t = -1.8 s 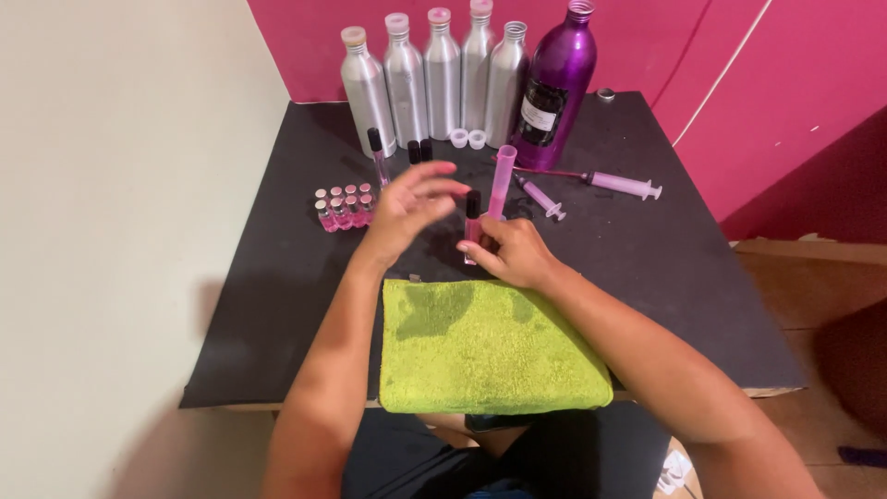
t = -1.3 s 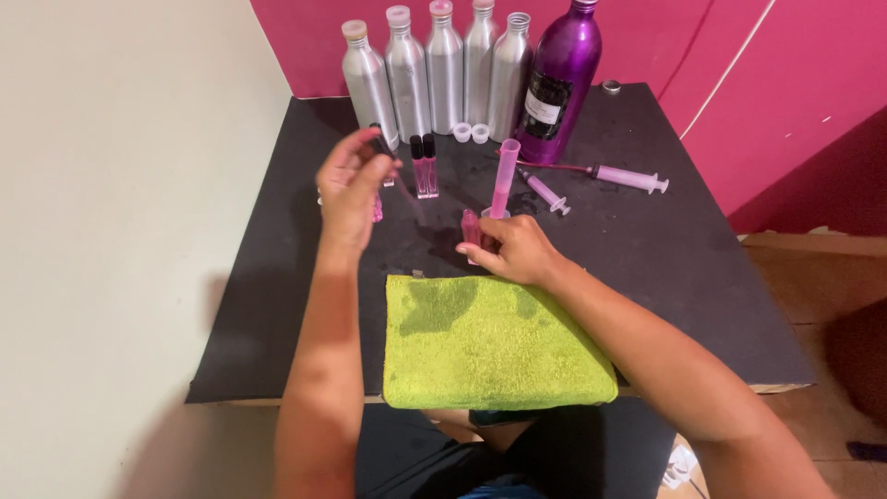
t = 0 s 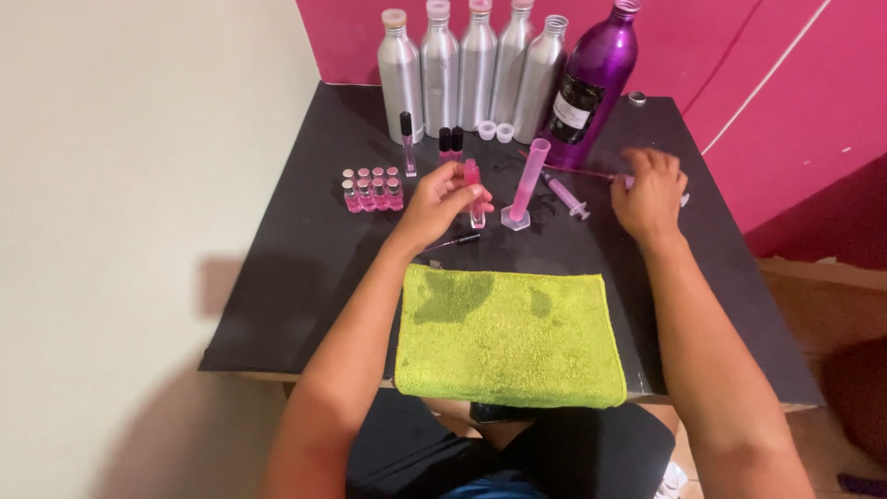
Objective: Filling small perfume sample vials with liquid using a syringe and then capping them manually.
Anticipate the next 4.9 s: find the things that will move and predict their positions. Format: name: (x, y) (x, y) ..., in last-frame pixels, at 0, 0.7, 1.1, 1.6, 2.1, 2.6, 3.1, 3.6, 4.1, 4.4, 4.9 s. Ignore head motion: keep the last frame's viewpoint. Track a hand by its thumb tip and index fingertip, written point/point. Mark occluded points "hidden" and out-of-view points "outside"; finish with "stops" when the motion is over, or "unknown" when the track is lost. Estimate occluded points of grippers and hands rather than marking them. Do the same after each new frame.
slim glass perfume vial: (474, 195) (461, 192) (464, 201) (468, 206) (470, 207) (467, 206) (460, 203) (442, 192) (438, 189) (441, 192) (444, 200)
large syringe with red tube: (649, 189) (645, 200) (639, 171) (629, 175) (621, 174) (597, 183) (590, 194) (584, 184) (587, 183) (590, 178) (597, 173)
left hand: (484, 190)/(480, 178) (460, 178)/(480, 179) (461, 170)/(485, 199) (471, 169)/(485, 209) (475, 170)/(483, 212) (471, 168)/(480, 211) (469, 167)/(470, 211) (447, 161)/(447, 202) (441, 161)/(439, 201) (451, 166)/(444, 206) (454, 172)/(447, 210)
right hand: (620, 180)/(625, 156) (620, 163)/(620, 155) (623, 146)/(601, 131) (608, 149)/(586, 140) (600, 152)/(575, 144) (564, 166)/(544, 162) (552, 190)/(558, 154) (593, 204)/(595, 178) (624, 205)/(611, 175) (629, 196)/(635, 181) (635, 187)/(651, 181)

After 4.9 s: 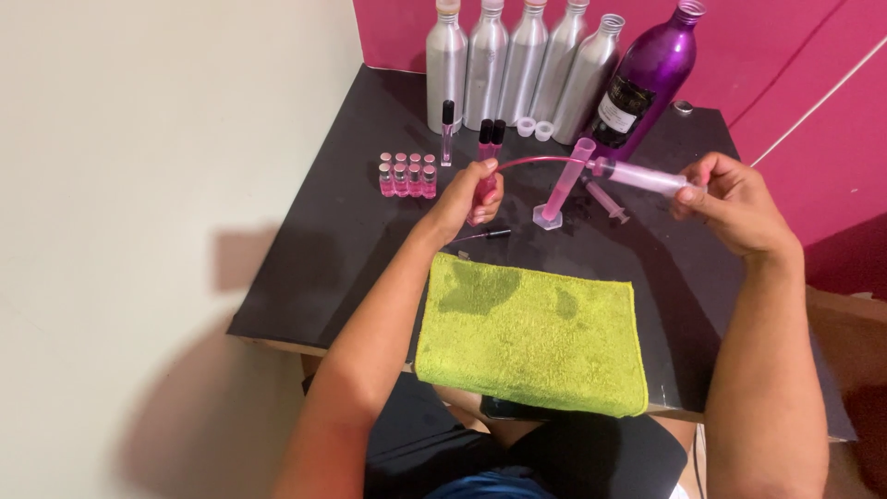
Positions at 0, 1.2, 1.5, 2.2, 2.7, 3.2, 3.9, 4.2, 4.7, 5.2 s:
slim glass perfume vial: (484, 191) (487, 204) (481, 210) (467, 211) (468, 203) (516, 248) (520, 256) stops
large syringe with red tube: (643, 177) (626, 183) (625, 187) (606, 192) (601, 208) (653, 152) (788, 140) (781, 137) (770, 134) (772, 133)
left hand: (497, 164)/(485, 202) (502, 158)/(495, 215) (506, 169)/(494, 218) (499, 179)/(480, 221) (488, 174)/(468, 217) (542, 224)/(516, 264) (543, 235)/(530, 263) (546, 251)/(527, 264) stops
right hand: (680, 196)/(697, 192) (654, 203)/(697, 199) (652, 208)/(701, 203) (626, 211)/(683, 202) (625, 234)/(607, 198) (669, 152)/(706, 110) (811, 146)/(829, 145) (812, 141)/(843, 147) (805, 139)/(828, 137) (813, 143)/(817, 141)

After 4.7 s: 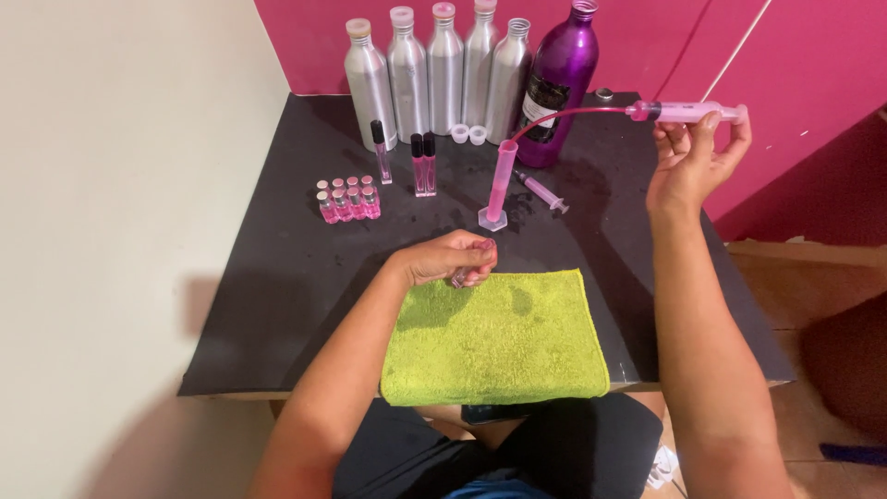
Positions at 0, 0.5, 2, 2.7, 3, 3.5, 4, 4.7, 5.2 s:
slim glass perfume vial: (474, 263) (473, 264) (428, 189) (439, 198) (446, 201) (472, 218) (474, 217) (450, 224) (362, 149)
black spray cap with dip tube: hidden hidden hidden (540, 188) (533, 193) (496, 215) (500, 213) (467, 216) (374, 102)
large syringe with red tube: (683, 112) (684, 111) (601, 194) stops
left hand: (496, 260)/(481, 269) (496, 261)/(480, 268) (435, 194)/(442, 183) (447, 199)/(452, 187) (455, 205)/(460, 191) (479, 228)/(484, 209) (482, 225)/(487, 206) (463, 228)/(465, 205) (351, 187)/(331, 166)
right hand: (713, 113)/(733, 108) (720, 115)/(724, 113) (459, 248)/(447, 234) (548, 197)/(532, 178) (544, 194)/(528, 184) (497, 213)/(503, 209) (495, 228)/(503, 208) (474, 227)/(492, 200) (375, 116)/(381, 100)

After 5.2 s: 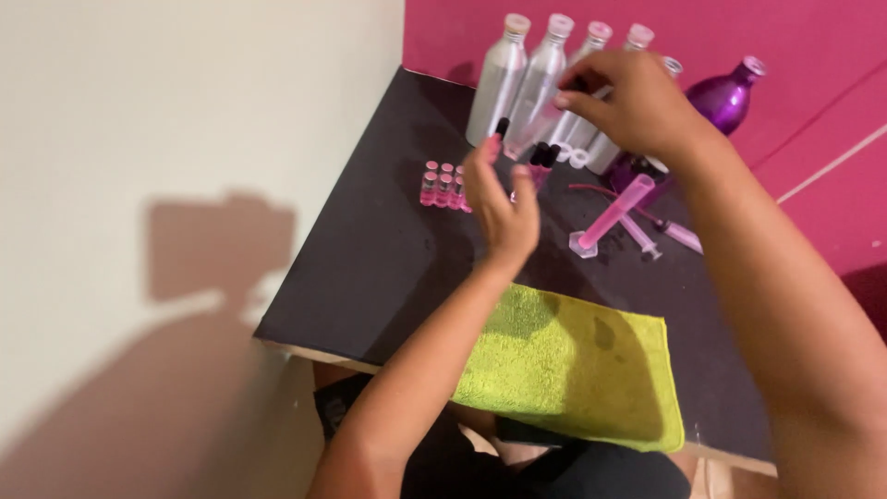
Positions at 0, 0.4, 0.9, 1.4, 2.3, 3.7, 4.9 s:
slim glass perfume vial: (532, 130) (522, 152) (518, 159) (515, 164) (530, 157) stops
black spray cap with dip tube: (568, 87) (539, 115) (532, 125) (526, 132) stops
left hand: (516, 165)/(494, 139) (489, 169)/(483, 127) (481, 165)/(478, 125) (482, 167)/(479, 126) (489, 151)/(483, 108) (496, 162)/(496, 128) (489, 157)/(507, 124)
right hand: (554, 101)/(561, 88) (525, 130)/(533, 121) (519, 139)/(524, 128) (512, 145)/(520, 135) (572, 372)/(560, 329) (547, 449)/(569, 401) (544, 455)/(558, 410)

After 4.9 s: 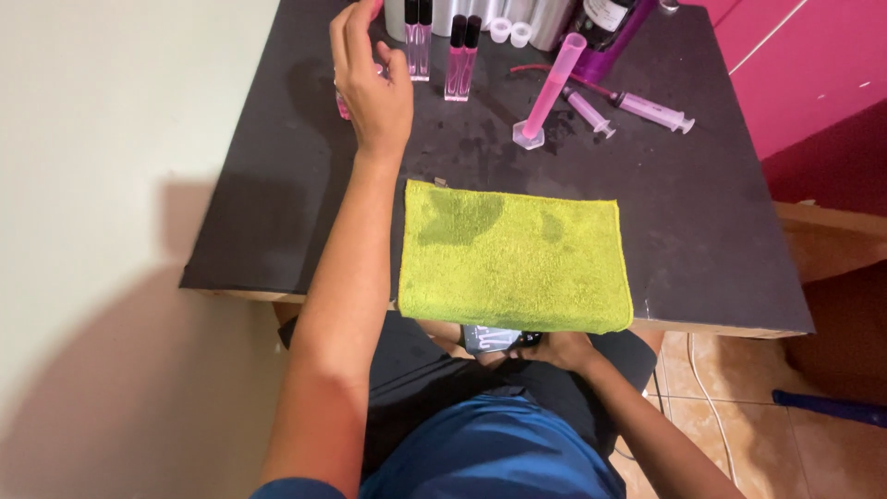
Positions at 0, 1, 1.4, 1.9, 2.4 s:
left hand: (375, 50)/outside (343, 30)/outside (428, 36)/(406, 6) (454, 76)/(437, 20) (441, 63)/(421, 16)
right hand: (510, 358)/(524, 314) (512, 357)/(532, 305) (524, 371)/(547, 327) (568, 470)/(518, 398) (630, 177)/(587, 118)

